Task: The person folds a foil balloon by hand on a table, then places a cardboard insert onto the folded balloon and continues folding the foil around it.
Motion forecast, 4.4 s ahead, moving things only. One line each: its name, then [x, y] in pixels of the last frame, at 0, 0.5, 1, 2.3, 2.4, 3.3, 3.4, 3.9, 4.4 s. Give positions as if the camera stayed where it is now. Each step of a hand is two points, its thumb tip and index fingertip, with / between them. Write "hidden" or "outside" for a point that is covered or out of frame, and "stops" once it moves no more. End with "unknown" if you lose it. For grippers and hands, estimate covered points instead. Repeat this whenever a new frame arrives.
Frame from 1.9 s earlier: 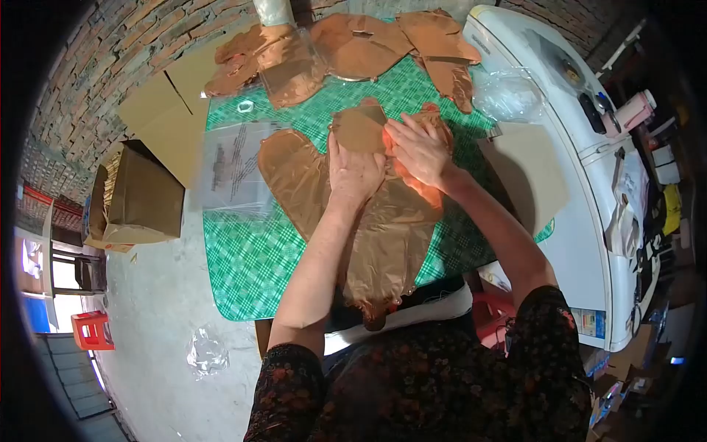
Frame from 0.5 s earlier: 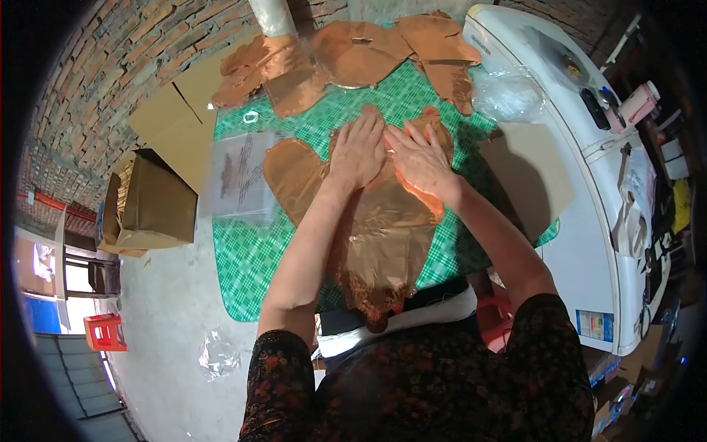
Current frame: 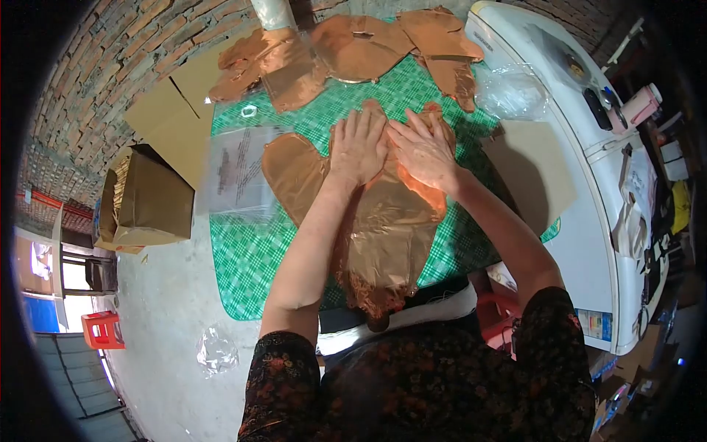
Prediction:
right hand: [398, 152]/[392, 128] [398, 139]/[399, 139] [384, 108]/[385, 109] [401, 118]/[399, 112] [432, 137]/[430, 125] [406, 170]/[397, 146] [405, 168]/[396, 147] [405, 160]/[396, 143] [408, 232]/[424, 183]

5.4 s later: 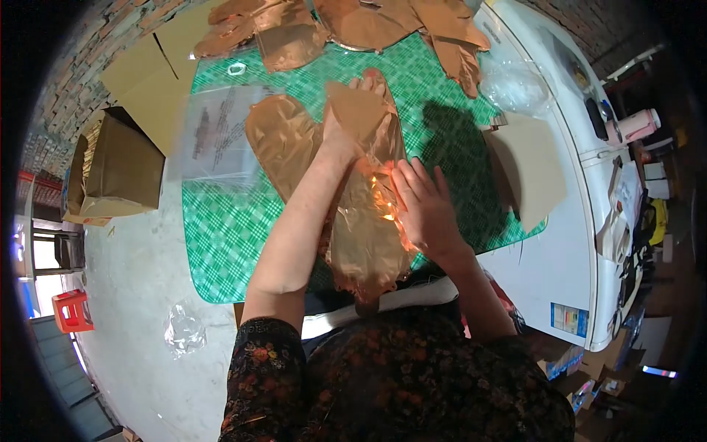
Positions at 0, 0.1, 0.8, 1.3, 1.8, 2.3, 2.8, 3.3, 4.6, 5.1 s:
left hand: [377, 117]/[380, 84] [377, 119]/[381, 86] [378, 126]/[378, 89] [376, 122]/[374, 88] [392, 98]/[395, 60] [379, 134]/[377, 104] [377, 132]/[378, 104] [378, 135]/[379, 106] [329, 224]/[337, 198] [319, 202]/[323, 168]
right hand: [397, 215]/[399, 171] [396, 214]/[398, 174] [392, 143]/[393, 113] [388, 149]/[392, 118] [387, 147]/[389, 121] [388, 146]/[391, 111] [405, 260]/[406, 219] [431, 182]/[423, 164] [392, 135]/[390, 116] [385, 140]/[384, 121]

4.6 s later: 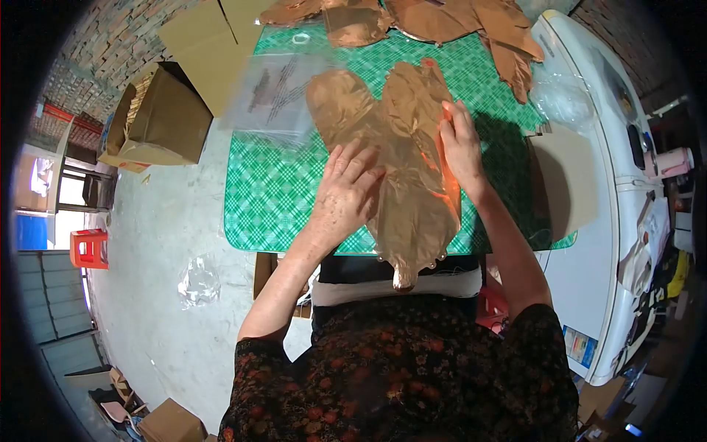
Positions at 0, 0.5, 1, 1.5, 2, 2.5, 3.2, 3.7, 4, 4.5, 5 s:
left hand: [370, 192]/[382, 168] [365, 169]/[374, 138] [370, 147]/[379, 121] [368, 147]/[376, 118] [385, 149]/[390, 128] [383, 155]/[391, 135] [380, 150]/[391, 127] stops
right hand: [443, 121]/[443, 104] [435, 125]/[437, 107] [433, 125]/[434, 107] [434, 126]/[435, 108] [444, 122]/[446, 103] [436, 126]/[439, 107] [436, 126]/[438, 106] [416, 144]/[422, 112] [435, 138]/[441, 107] [425, 135]/[434, 108] [430, 128]/[435, 106]

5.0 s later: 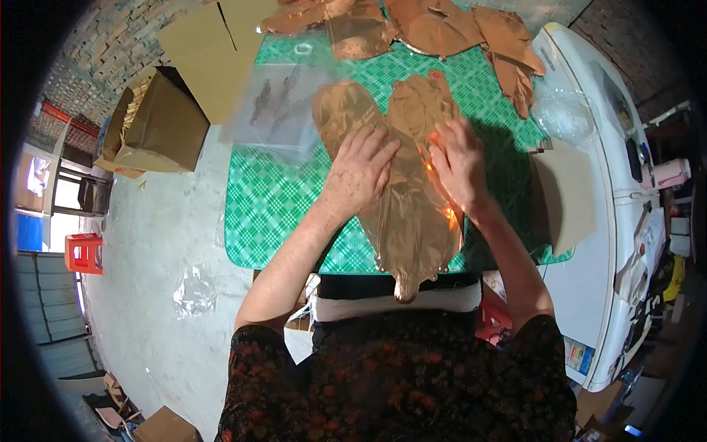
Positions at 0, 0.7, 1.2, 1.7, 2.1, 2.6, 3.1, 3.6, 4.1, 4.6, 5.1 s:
copper foil balloon: [409, 171] [405, 176] [404, 180] stops
left hand: [386, 165]/[397, 140] [383, 157]/[384, 140] [370, 277]/[367, 252] [376, 278]/[373, 253] [376, 277]/[375, 256] [375, 278]/[375, 257] [374, 277]/[374, 258] [378, 274]/[374, 255] [379, 275]/[375, 263] stops
right hand: [435, 146]/[440, 124] [460, 141]/[455, 122] [455, 170]/[456, 152] [453, 170]/[455, 154] [452, 171]/[455, 154] [424, 262]/[417, 231] [414, 278]/[408, 264] [417, 273]/[413, 255] [420, 273]/[413, 254] unknown

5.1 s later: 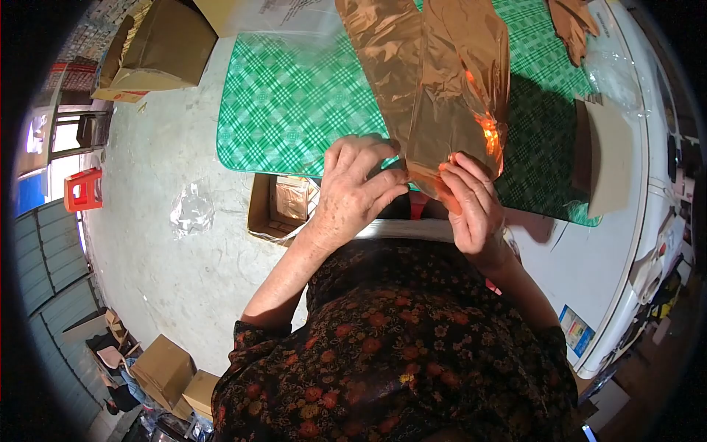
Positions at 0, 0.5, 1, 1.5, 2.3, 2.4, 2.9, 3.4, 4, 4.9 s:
left hand: [402, 192]/[400, 176] [403, 193]/[401, 176] [403, 194]/[400, 179] [402, 193]/[401, 175] [344, 40]/[324, 30] [356, 37]/[330, 30] [353, 32]/[337, 35] [375, 26]/outside [409, 43]/[398, 21] [438, 26]/[440, 7]
right hand: [455, 200]/[446, 170] [457, 200]/[448, 170] [455, 199]/[447, 171] [435, 243]/[445, 185] [486, 68]/[497, 46] [486, 69]/[498, 46] [484, 70]/[497, 46] [480, 69]/[496, 46] [477, 69]/[491, 44] [472, 73]/[485, 42]

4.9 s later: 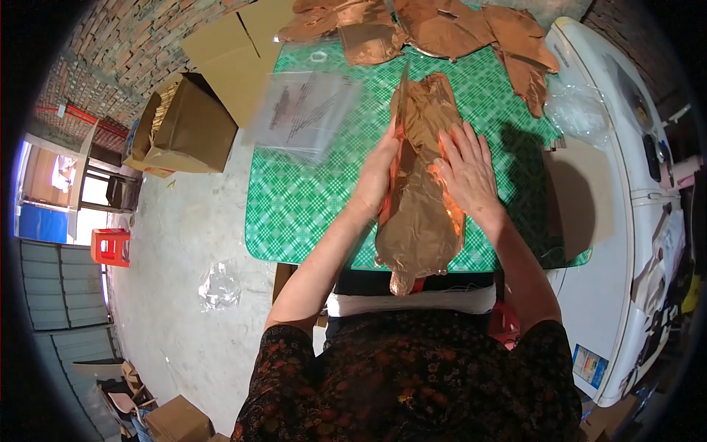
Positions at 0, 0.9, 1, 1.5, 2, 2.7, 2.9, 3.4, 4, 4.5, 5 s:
left hand: [395, 137]/[400, 114] [410, 136]/[404, 115] [403, 130]/[402, 110] [415, 146]/[409, 113] [427, 156]/[415, 118] [431, 161]/[416, 119] [430, 161]/[417, 119] [415, 141]/[410, 108] [417, 149]/[418, 118] [433, 161]/[435, 128] [436, 165]/[436, 130]
right hand: [438, 162]/[445, 131] [438, 162]/[447, 132] [438, 162]/[447, 133] [436, 163]/[446, 134] [435, 165]/[444, 136] [445, 147]/[450, 125] [440, 155]/[446, 127] [458, 173]/[459, 139] [445, 185]/[449, 152] [444, 185]/[443, 153] [446, 185]/[445, 157]

